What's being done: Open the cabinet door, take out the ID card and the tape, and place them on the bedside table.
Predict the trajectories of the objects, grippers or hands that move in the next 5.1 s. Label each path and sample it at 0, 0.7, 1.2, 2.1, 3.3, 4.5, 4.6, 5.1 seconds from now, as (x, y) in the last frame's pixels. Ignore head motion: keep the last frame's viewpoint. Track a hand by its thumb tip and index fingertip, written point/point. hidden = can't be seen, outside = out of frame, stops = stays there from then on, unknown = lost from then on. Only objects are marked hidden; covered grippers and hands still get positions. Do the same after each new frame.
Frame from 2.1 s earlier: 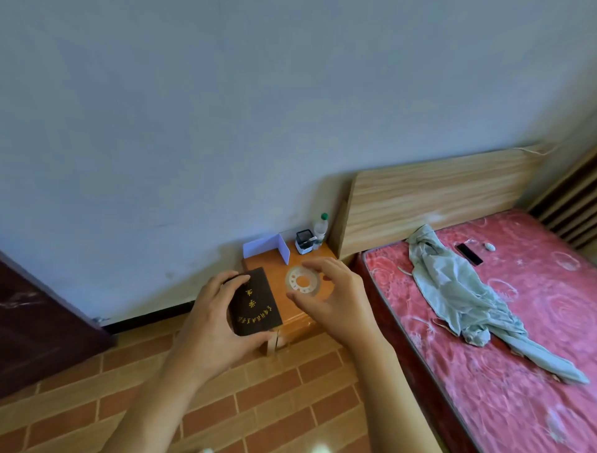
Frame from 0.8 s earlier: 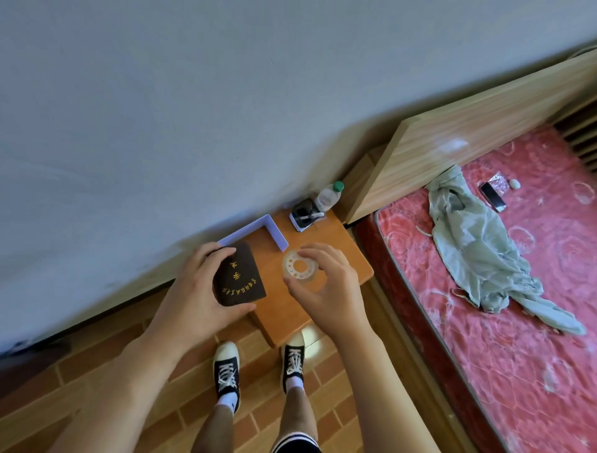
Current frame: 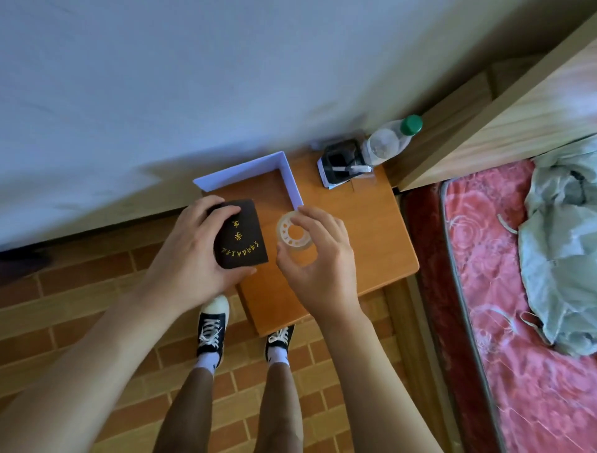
black ID booklet with gold lettering: (239, 234) (239, 222) (238, 223) (242, 225) (246, 216) (247, 203) stops
small roll of clear tape: (296, 231) (272, 220) (269, 218) (278, 206) (275, 195) (271, 184) stops
left hand: (253, 274)/(236, 213) (249, 248)/(236, 207) (245, 250)/(234, 208) (228, 246)/(233, 226) (244, 239)/(253, 220) (246, 229)/(255, 207) (248, 230)/(255, 207) (254, 242)/(252, 218)
right hand: (285, 245)/(295, 220) (268, 233)/(269, 216) (267, 236)/(266, 217) (257, 238)/(250, 228) (271, 226)/(271, 205) (269, 218)/(268, 196) (269, 218)/(269, 196) (272, 236)/(269, 213)

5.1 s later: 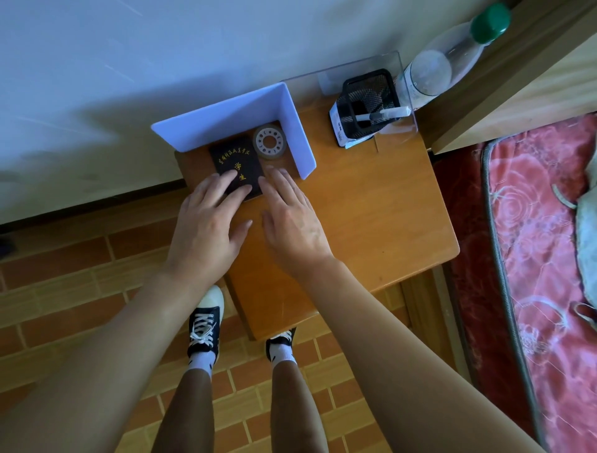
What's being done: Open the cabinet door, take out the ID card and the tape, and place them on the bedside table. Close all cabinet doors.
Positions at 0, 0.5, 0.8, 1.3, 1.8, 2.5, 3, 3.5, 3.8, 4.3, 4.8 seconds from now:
left hand: (246, 218)/(243, 184) (235, 239)/(224, 192) (244, 220)/(232, 142) unknown
right hand: (271, 209)/(266, 177) (286, 230)/(290, 183) (324, 238)/(337, 165) unknown

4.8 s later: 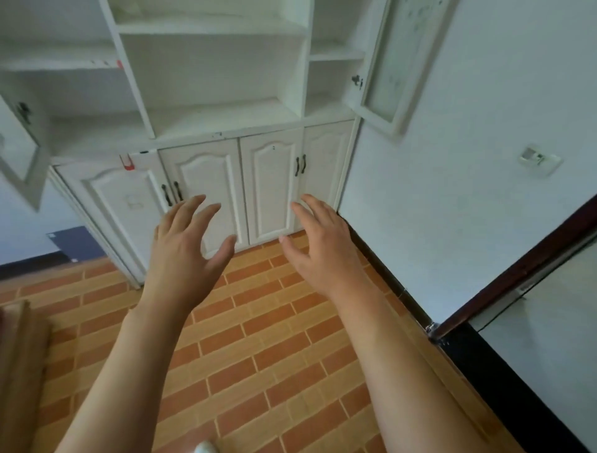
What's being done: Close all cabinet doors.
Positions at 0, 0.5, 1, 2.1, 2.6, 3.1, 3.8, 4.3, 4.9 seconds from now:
white-framed glass cabinet door: (14, 149) (14, 149) (14, 149) (14, 149) (14, 149) outside outside outside outside
left hand: (232, 236)/(216, 204) (121, 186)/(108, 159) (63, 163)/(44, 138) outside outside outside outside (54, 2)/outside (87, 1)/outside
right hand: (284, 233)/(294, 202) (172, 182)/(185, 153) (110, 152)/(120, 125) (9, 36)/outside outside outside outside outside outside

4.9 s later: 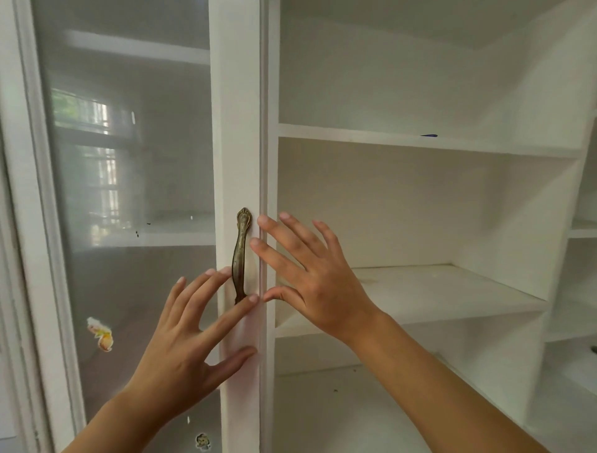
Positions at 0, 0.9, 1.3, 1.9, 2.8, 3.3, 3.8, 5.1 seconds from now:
white-framed glass cabinet door: (145, 238) (171, 235) (175, 235) (172, 236) (172, 236) hidden hidden hidden
left hand: (251, 345)/(251, 294) (262, 306)/(260, 271) (263, 303)/(260, 269) (267, 306)/(262, 271) (554, 334)/(528, 271) outside outside outside
right hand: (265, 288)/(261, 235) (272, 262)/(269, 221) (271, 258)/(268, 221) (289, 266)/(288, 215) outside outside outside outside

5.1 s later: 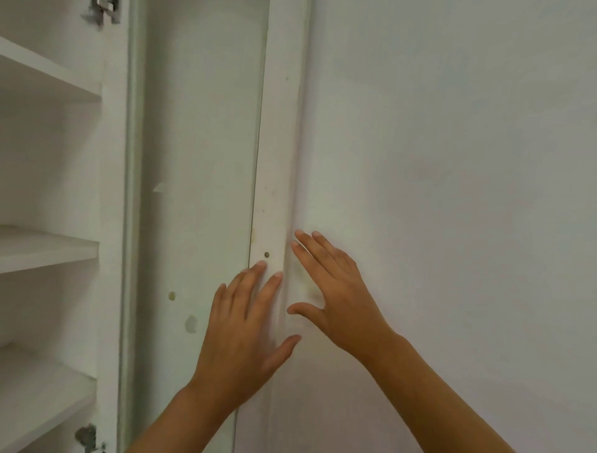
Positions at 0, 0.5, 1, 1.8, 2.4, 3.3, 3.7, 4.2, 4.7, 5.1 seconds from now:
white-framed glass cabinet door: (198, 243) (209, 258) (176, 280) (5, 310) outside outside outside outside outside outside
left hand: (303, 334)/(274, 273) (291, 329)/(279, 277) (247, 367)/(231, 296) outside outside outside outside outside outside outside
right hand: (287, 304)/(298, 241) (281, 299)/(292, 239) (235, 325)/(250, 248) outside outside outside outside outside outside outside

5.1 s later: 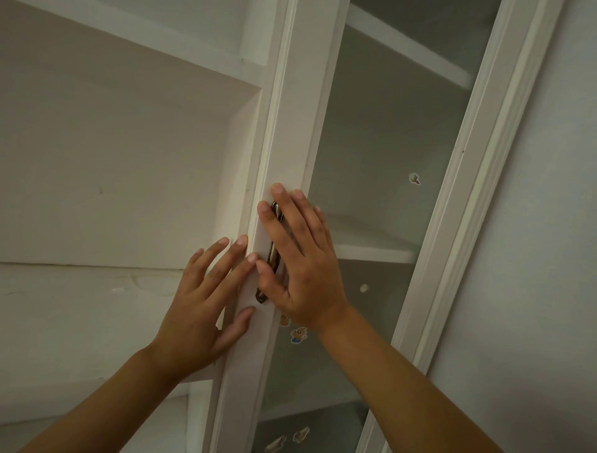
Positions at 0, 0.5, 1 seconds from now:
white-framed glass cabinet door: (362, 257) (365, 257) (378, 260)
right hand: (261, 250)/(270, 203) (259, 251)/(270, 201) (299, 285)/(306, 228)

